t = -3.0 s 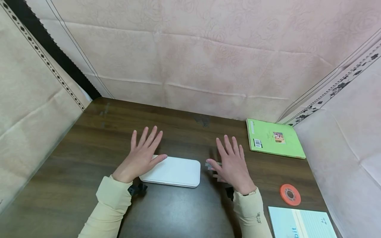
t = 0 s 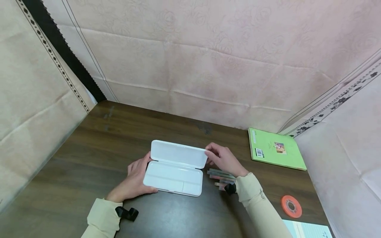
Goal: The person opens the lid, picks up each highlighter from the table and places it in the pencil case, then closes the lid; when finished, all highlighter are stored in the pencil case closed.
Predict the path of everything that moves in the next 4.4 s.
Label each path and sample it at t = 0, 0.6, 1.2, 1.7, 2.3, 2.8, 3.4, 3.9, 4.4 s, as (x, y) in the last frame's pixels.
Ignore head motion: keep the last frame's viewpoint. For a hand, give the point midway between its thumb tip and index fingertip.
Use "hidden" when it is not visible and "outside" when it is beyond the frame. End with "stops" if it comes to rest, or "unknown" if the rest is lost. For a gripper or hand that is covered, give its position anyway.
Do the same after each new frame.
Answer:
green highlighter: (220, 171) (220, 171) (220, 171) (225, 171) (215, 154) (181, 169) stops
right hand: (203, 155) (217, 159) (230, 172) (232, 173) (223, 159) (190, 170) (187, 169) (193, 168) (228, 169)

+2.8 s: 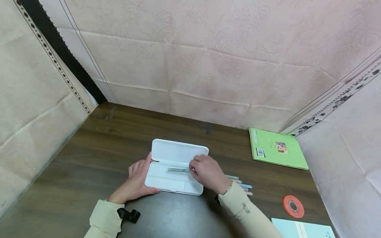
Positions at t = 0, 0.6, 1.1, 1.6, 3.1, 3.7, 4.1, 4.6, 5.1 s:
gray-green highlighter: (231, 177) (231, 177) (231, 177) (231, 177) (224, 167) (188, 164) (179, 169) (178, 173) (179, 173)
right hand: (190, 171) (188, 170) (193, 169) (228, 169) (232, 169) (198, 164) (186, 172) (185, 173) (212, 168)

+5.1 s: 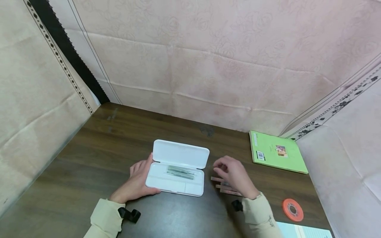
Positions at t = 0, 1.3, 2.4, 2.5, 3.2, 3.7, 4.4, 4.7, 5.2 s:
peach highlighter: (218, 179) (226, 181) (183, 173) (181, 176) stops
blue highlighter: (226, 184) (226, 184) (226, 184) (226, 184) (226, 184) (226, 184) (226, 184) (240, 190) (239, 187)
right hand: (213, 169) (234, 182) (193, 174) (189, 176) (187, 178) (206, 172) (242, 186) stops

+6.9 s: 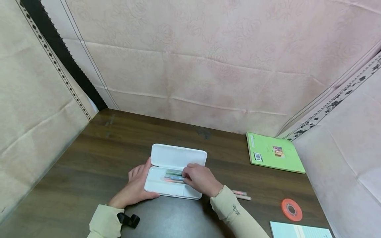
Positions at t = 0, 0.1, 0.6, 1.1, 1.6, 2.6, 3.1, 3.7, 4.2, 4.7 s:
pink and beige highlighter: (239, 192) (239, 192) (239, 192) (239, 192) (239, 192) (230, 188) (219, 165) (219, 167) (206, 170) (198, 169)
right hand: (182, 180) (182, 180) (183, 179) (191, 180) (234, 185) (241, 191) (228, 173) (229, 175) (217, 176) (209, 175)

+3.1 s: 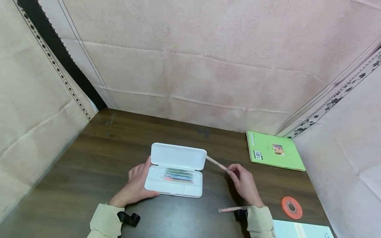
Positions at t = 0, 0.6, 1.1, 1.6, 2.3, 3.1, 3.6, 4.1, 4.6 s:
pink and beige highlighter: (218, 164) (218, 166) (205, 169) (197, 168) (194, 169) (172, 178) stops
right hand: (227, 172) (228, 173) (217, 175) (209, 174) (206, 174) (187, 178) (192, 175) (243, 216) (251, 234)

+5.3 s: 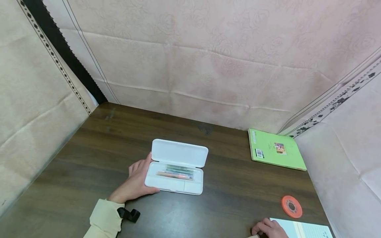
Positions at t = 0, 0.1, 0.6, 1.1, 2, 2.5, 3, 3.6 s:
white pencil case: (176, 168) (176, 168) (176, 168) (176, 168) (176, 168) (176, 168) (174, 176) (174, 178)
peach highlighter: (254, 237) (248, 236) (206, 188) (166, 182) (167, 180) (167, 180) (167, 180) hidden
right hand: (251, 235) (250, 234) (217, 191) (177, 184) (188, 162) (203, 147) (202, 168) (197, 179)

